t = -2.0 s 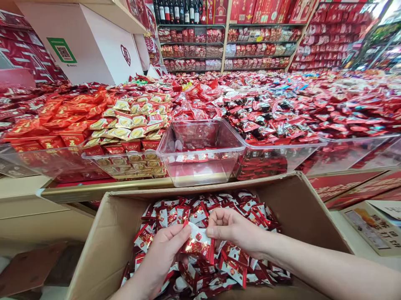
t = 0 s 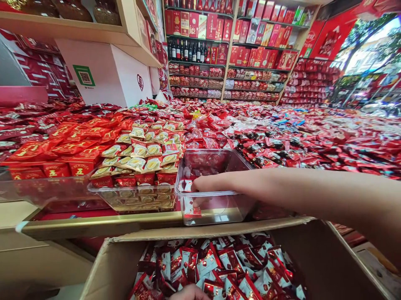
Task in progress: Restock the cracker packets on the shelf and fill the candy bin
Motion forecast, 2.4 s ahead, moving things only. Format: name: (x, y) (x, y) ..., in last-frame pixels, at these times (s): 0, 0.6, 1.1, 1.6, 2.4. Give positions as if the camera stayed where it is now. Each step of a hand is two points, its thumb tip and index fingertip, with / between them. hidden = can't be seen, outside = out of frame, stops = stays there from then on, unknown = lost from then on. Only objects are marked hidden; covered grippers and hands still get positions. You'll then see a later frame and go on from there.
red and white candy packet: hidden hidden (205, 291) (193, 265) hidden

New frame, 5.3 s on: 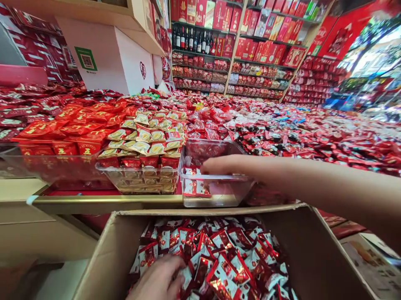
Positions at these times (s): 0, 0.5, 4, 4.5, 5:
right hand: (202, 177)/(205, 178) (238, 286)/(238, 291) unknown

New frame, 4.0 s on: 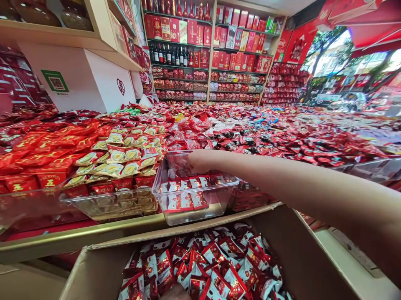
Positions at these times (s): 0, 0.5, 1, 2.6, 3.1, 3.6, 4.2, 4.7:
red and white candy packet: hidden hidden hidden (203, 180) (207, 190) (211, 199) stops
red and white candy packet: hidden hidden hidden hidden hidden hidden (198, 293) (207, 289)

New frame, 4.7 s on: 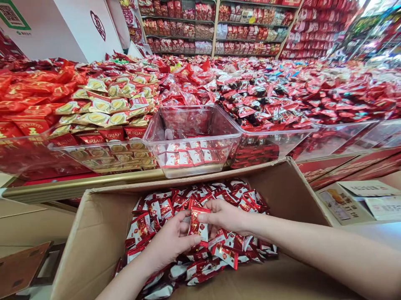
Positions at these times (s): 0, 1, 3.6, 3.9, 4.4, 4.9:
red and white candy packet: (199, 223) (198, 227) (169, 142) stops
left hand: (203, 236)/(198, 216) (194, 218)/(194, 219) unknown
right hand: (197, 222)/(202, 222) (199, 229)/(206, 223) (173, 135)/(172, 138) (165, 118)/(167, 123) (184, 212)/(193, 207) (198, 207)/(188, 204)

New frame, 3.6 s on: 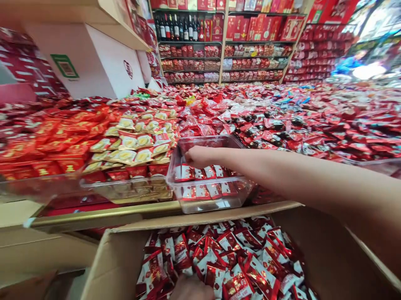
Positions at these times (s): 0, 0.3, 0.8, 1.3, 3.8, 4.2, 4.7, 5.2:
red and white candy packet: hidden hidden (206, 255) (203, 252) (200, 168) stops
red and white candy packet: hidden hidden hidden hidden (215, 285) (227, 296) (227, 280) (214, 277)
right hand: (192, 165)/(190, 167) (190, 155)/(191, 159) (213, 267)/(219, 256) (227, 259)/(216, 255) outside (225, 278)/(230, 276) (225, 267)/(229, 262) outside/(223, 292)

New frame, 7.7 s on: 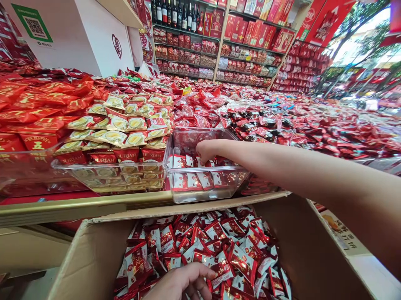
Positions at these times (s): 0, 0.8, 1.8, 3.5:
red and white candy packet: hidden hidden (192, 260) (194, 251)
left hand: outside/(217, 284) (190, 293)/(195, 288) (188, 257)/(192, 262) (195, 253)/(189, 262)
right hand: (204, 166)/(205, 162) (191, 156)/(190, 157) (204, 234)/(190, 231) (195, 286)/(199, 258)

